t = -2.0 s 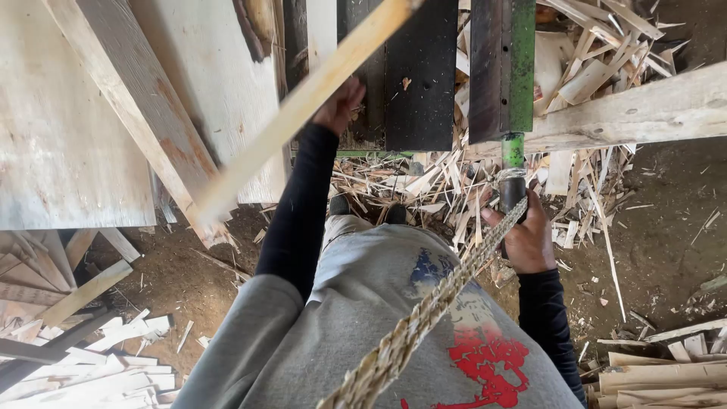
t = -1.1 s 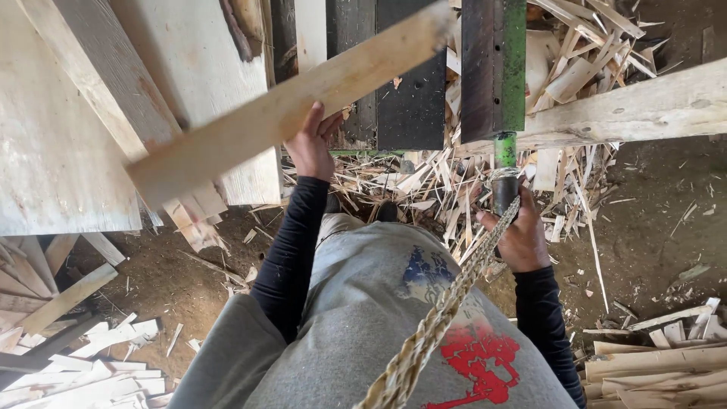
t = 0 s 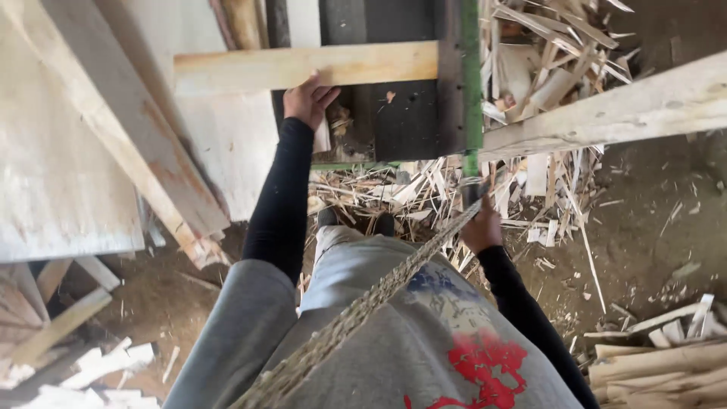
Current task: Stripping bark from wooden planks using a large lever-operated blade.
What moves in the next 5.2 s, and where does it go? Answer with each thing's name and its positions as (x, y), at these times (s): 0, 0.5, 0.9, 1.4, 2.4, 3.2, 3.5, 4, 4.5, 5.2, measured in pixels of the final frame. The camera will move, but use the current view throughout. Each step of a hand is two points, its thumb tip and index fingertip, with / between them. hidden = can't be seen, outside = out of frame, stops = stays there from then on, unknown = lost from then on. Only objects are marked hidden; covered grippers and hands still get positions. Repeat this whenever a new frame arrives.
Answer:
green lever blade with handle: (460, 80) (451, 39) (453, 35) (465, 14) (428, 56) (428, 56) (428, 56) (428, 56) (501, 76) (494, 63)
short wooden strip: (309, 66) (248, 82) (140, 82) stops
long narrow wooden strip: (303, 23) (303, 23) (303, 23) outside (243, 30) outside outside (345, 43) (404, 43) (433, 22)
left hand: (316, 76)/(320, 70) (229, 73)/(201, 54) (210, 52)/(177, 24) (327, 96)/(311, 71) (253, 144)/(246, 125) outside (267, 178)/(236, 145) (357, 156)/(362, 149) (392, 199)/(382, 157) (423, 147)/(409, 104)
right hand: (456, 218)/(473, 199) (470, 225)/(486, 213) (465, 219)/(484, 207) (469, 219)/(480, 211) (385, 230)/(391, 204) (188, 49)/(202, 49) outside (360, 145)/(373, 120) (520, 226)/(504, 203) (488, 237)/(512, 190)

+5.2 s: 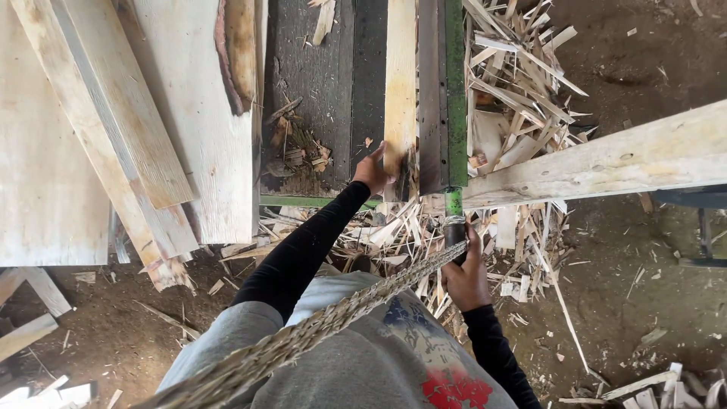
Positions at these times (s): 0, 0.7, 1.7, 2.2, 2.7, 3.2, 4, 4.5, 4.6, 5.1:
green lever blade with handle: (443, 102) (430, 102) (439, 127) (435, 118) (434, 108) (434, 117) (436, 143) (436, 134) (434, 134) (438, 121)
long narrow wooden strip: (401, 68) (399, 73) (400, 108) (399, 94) (392, 86) (372, 92) (354, 114) (192, 110) (194, 123) (214, 123)
left hand: (393, 179)/(382, 138) (388, 162)/(381, 130) (399, 153)/(384, 126) (389, 157)/(381, 117) (380, 177)/(382, 162) (359, 178)/(361, 167) (353, 126)/(356, 119) (301, 121)/(296, 109) (303, 121)/(296, 110) (325, 118)/(322, 120)
right hand: (447, 263)/(469, 220) (430, 245)/(443, 226) (436, 243)/(439, 243) (420, 242)/(438, 223) (433, 255)/(441, 233) (444, 254)/(431, 228) (369, 241)/(367, 228) (473, 231)/(449, 219) (461, 245)/(441, 229) (439, 254)/(453, 226)

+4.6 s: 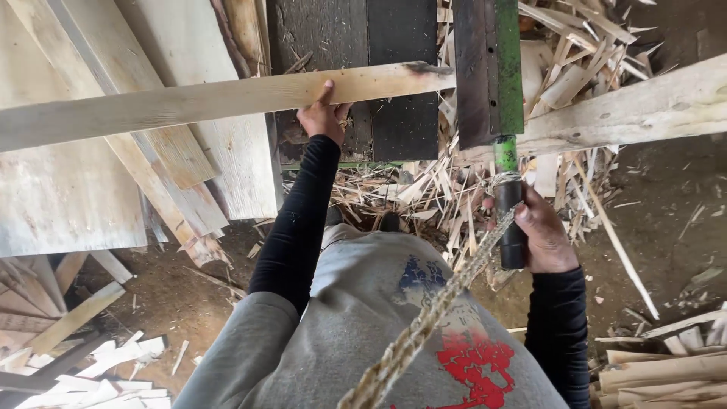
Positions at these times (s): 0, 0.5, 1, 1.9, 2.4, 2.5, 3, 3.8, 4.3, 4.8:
green lever blade with handle: (490, 77) (500, 60) (463, 79) (465, 59) (474, 30) (475, 36) (474, 39) (480, 50) (488, 55) (455, 72)
long narrow wooden strip: (216, 100) (236, 97) (230, 90) (203, 75) (309, 41) (307, 46) (252, 75) (215, 71) (222, 51) (212, 69)
left hand: (329, 82)/(320, 71) (351, 76)/(348, 79) (352, 75)/(353, 77) (335, 85)/(334, 81) (281, 132)/(278, 128) (271, 144)/(264, 134) (174, 135)/(153, 129) (283, 42)/(285, 43) (276, 51)/(275, 50) (284, 64)/(279, 61)
right hand: (528, 207)/(497, 189) (503, 220)/(516, 185) (459, 215)/(474, 196) (461, 216)/(470, 207) (466, 208)/(480, 198) (466, 209)/(480, 201) (467, 208)/(481, 198) (473, 216)/(496, 194) (490, 214)/(505, 199) (453, 211)/(469, 198)

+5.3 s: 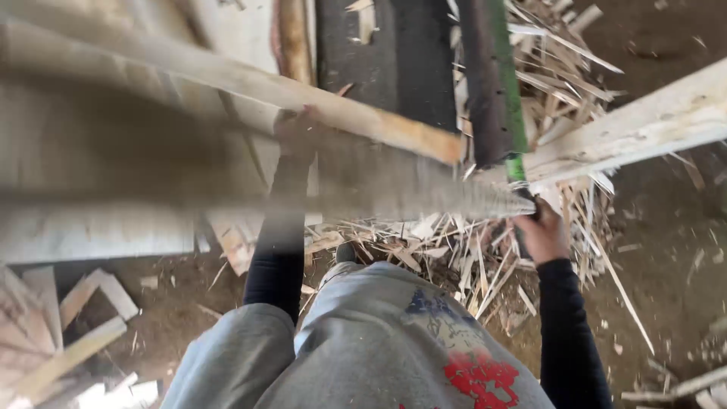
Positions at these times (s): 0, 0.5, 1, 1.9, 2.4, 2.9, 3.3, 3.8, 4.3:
green lever blade with handle: (492, 85) (470, 16) stops
short wooden strip: (187, 93) (187, 93) (206, 115) (239, 152) (221, 151) (226, 156) (226, 156) hidden hidden
long narrow wooden strip: (233, 77) (254, 116) (168, 65) (220, 142) (205, 149) (208, 156) (208, 156) (194, 80) (167, 80)
wide orange-stained wooden strip: (150, 119) (150, 119) (150, 119) (150, 119) (150, 119) (253, 175) (252, 130) (199, 106) (301, 126)
bundle of pale wooden strips: (178, 130) (178, 130) (174, 92) (230, 157) (193, 163) (170, 177) (178, 157) (93, 122) (93, 122)
left hand: (298, 106)/(299, 105) (287, 164)/(289, 162) (209, 125)/(189, 127) (206, 119)/(217, 120) (246, 220)/(251, 204) (247, 227)/(254, 229) (220, 230)/(216, 234) (271, 169)/(260, 134) (278, 101)/(276, 97)
right hand: (515, 211)/(515, 207) (371, 252)/(367, 238) (246, 161)/(257, 136) (240, 143)/(238, 132) (215, 130)/(214, 127) (286, 208)/(298, 197) (322, 180)/(326, 178) (347, 173)/(357, 176) (479, 240)/(479, 233)

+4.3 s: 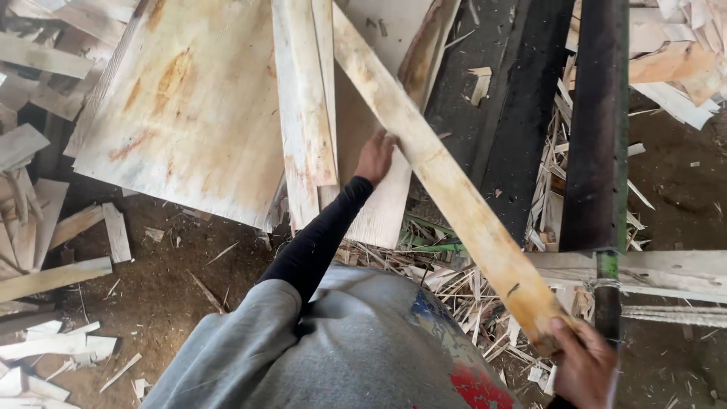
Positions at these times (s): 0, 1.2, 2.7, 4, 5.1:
green lever blade with handle: (599, 136) (574, 187) (586, 202) (573, 105) (573, 105)
wide orange-stained wooden strip: (432, 165) (500, 170) (328, 100) (372, 93) (286, 127)
bundle of pale wooden strips: (298, 114) (298, 114) (298, 114) (298, 114) (250, 121)
left hand: (393, 133)/(385, 128) (364, 131)/(363, 125) (377, 130)/(382, 127) (360, 76)/(351, 61) (302, 137)/(304, 146)
right hand: (557, 321)/(553, 315) (593, 306)/(568, 290) (594, 307)/(615, 304) (386, 225)/(394, 204) (312, 152)/(319, 146)

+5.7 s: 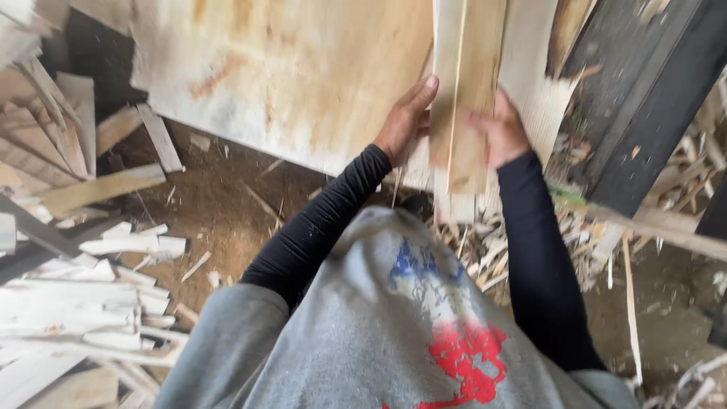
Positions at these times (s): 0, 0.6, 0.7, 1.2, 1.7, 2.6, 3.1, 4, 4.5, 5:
wide orange-stained wooden strip: (477, 74) (410, 26) (410, 24) outside outside hidden hidden hidden hidden hidden
bundle of pale wooden strips: (460, 85) (441, 2) (436, 1) outside outside hidden hidden hidden hidden hidden
large stained veneer sheet: (290, 62) (290, 62) (290, 62) (290, 62) (290, 62) outside outside outside outside outside
left hand: (433, 82)/(439, 75) (434, 72)/(452, 74) (435, 85)/(443, 82) (366, 98)/(367, 86) outside (231, 150)/(207, 113) (275, 149)/(262, 107) (221, 133)/(229, 136) (230, 137)/(237, 144) (264, 148)/(273, 151)
right hand: (466, 112)/(475, 77) (451, 216)/(479, 193) (444, 227)/(469, 203) (428, 227)/(439, 189) outside (277, 169)/(277, 127) (372, 187)/(407, 168) (375, 167)/(382, 160) (384, 159)/(388, 152) (358, 132)/(369, 132)

